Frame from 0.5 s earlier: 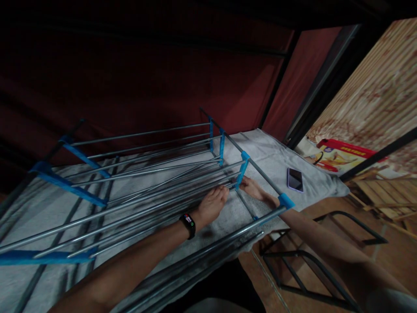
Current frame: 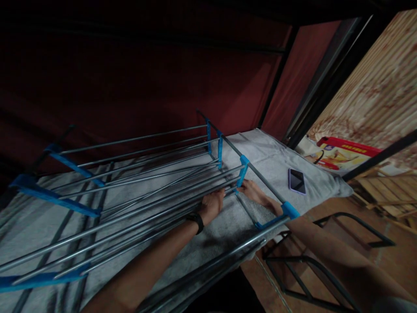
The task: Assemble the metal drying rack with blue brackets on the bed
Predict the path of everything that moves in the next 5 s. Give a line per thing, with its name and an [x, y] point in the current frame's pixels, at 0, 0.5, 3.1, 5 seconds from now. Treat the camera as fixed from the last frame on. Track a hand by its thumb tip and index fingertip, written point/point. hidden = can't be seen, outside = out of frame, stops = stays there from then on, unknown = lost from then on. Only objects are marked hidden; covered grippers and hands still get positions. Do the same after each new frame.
metal drying rack with blue brackets: [160, 198] hidden [162, 205] [168, 187]
left hand: [225, 194]/[225, 196] [225, 194]/[225, 195] [240, 197]/[242, 196] [206, 156]/[210, 155]

